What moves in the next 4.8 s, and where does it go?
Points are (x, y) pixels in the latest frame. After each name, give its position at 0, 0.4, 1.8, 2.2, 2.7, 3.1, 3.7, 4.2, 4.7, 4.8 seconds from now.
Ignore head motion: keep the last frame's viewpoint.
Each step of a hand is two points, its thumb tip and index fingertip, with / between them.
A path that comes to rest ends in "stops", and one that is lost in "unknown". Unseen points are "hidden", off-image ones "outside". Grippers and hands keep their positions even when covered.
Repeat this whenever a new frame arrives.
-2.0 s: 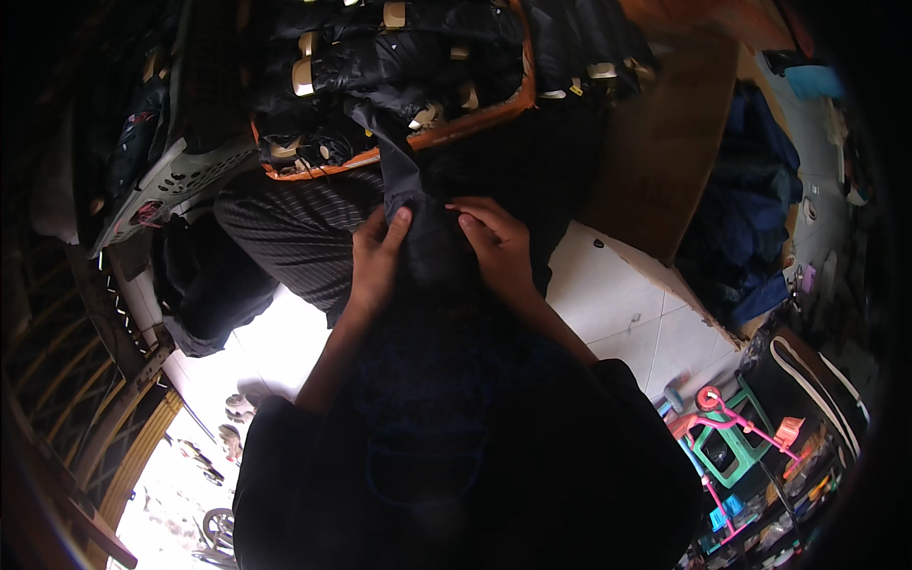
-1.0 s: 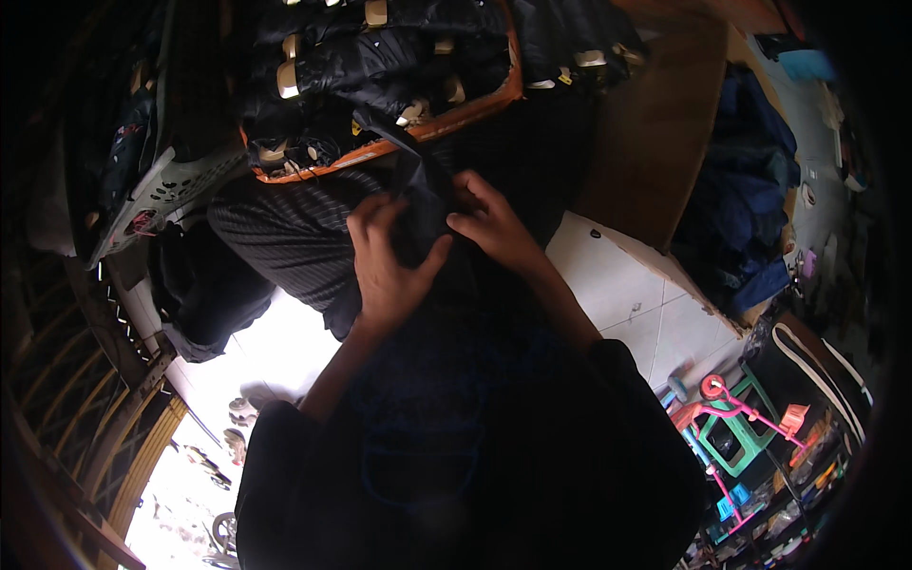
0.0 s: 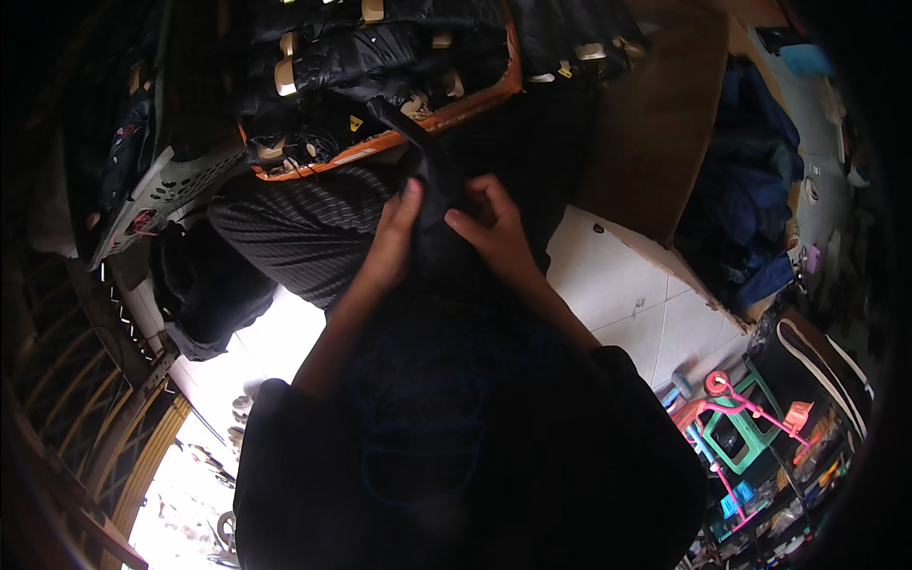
black folded umbrella in a black sleeve: (439, 217) (438, 217) (486, 213) (476, 211) (478, 216) (468, 219) (462, 225) (454, 227) (465, 234) (471, 244)
left hand: (417, 180)/(433, 179) (452, 207)/(446, 199) (450, 236)/(463, 225) (449, 230)/(456, 212) (448, 232)/(452, 229) (437, 259)/(441, 255) (437, 256)/(429, 229) (475, 267)/(466, 242) (471, 306)/(455, 252) (472, 316)/(464, 260)
right hand: (447, 217)/(461, 192) (461, 230)/(473, 210) (515, 203)/(459, 178) (484, 213)/(450, 194) (476, 227)/(458, 210) (457, 259)/(453, 241) (449, 272)/(453, 246) (472, 274)/(472, 251) (436, 289)/(437, 253) (440, 296)/(440, 262)

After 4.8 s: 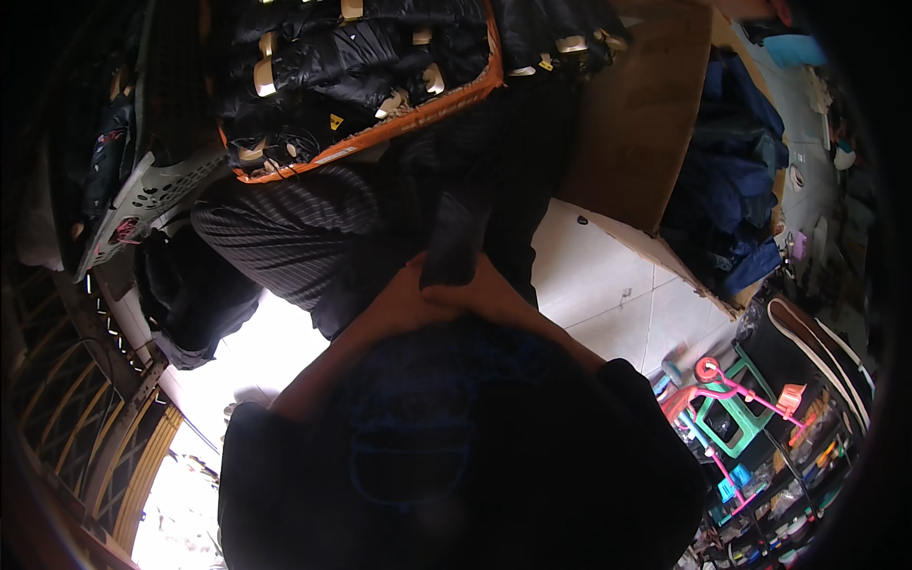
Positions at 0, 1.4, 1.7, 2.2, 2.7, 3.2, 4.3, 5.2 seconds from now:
black folded umbrella in a black sleeve: (455, 239) (477, 111) (463, 106) outside outside outside outside outside
left hand: (458, 312)/(448, 256) (444, 191)/(426, 135) (445, 195)/(445, 114) (422, 115)/(426, 87) (400, 123)/(401, 105) (399, 123)/(403, 103) (425, 108)/(446, 6) (325, 35)/outside
right hand: (425, 293)/(424, 259) (476, 123)/(475, 103) (450, 124)/(462, 103) (510, 12)/(520, 11) outside outside (472, 112)/(484, 41) (690, 213)/(710, 183)

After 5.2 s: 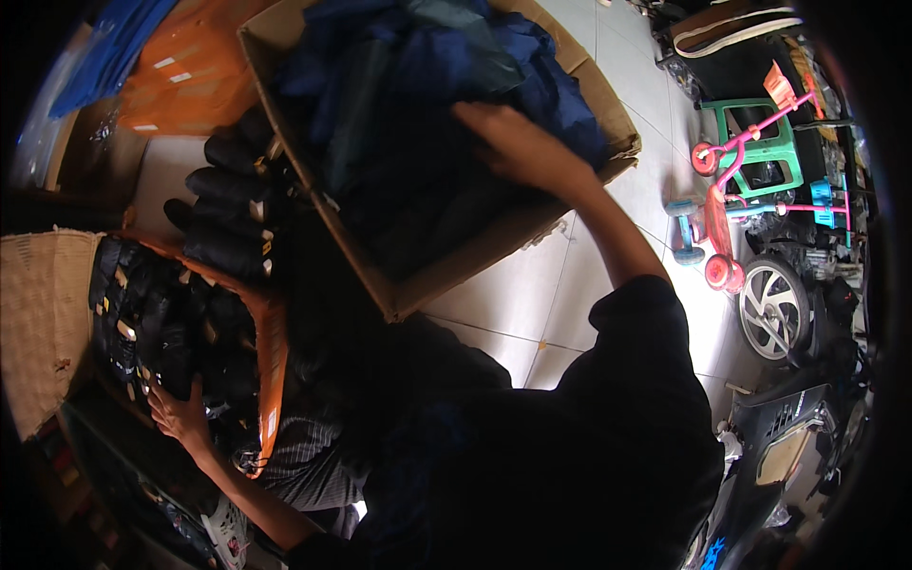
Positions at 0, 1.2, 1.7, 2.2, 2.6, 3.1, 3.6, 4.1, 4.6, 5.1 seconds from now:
empty black umbrella sleeve: hidden hidden (551, 142) (554, 99) (345, 156) (175, 343) (183, 384) (177, 395) stops
left hand: (191, 377)/(150, 375) (474, 183)/(478, 118) (446, 196)/(418, 181) (505, 166)/(463, 84) (299, 125)/(303, 112) (149, 328)/(146, 319) (150, 343)/(136, 339) (331, 120)/(341, 103) (381, 194)/(386, 184) (425, 250)/(428, 240)
right hand: (476, 159)/(452, 114) (477, 116)/(460, 95) (559, 144)/(555, 124) (547, 56)/(545, 48) (407, 65)/(394, 31) (432, 141)/(458, 112) (365, 104)/(370, 83) (428, 122)/(439, 103) (424, 121)/(404, 105) (381, 161)/(340, 164)

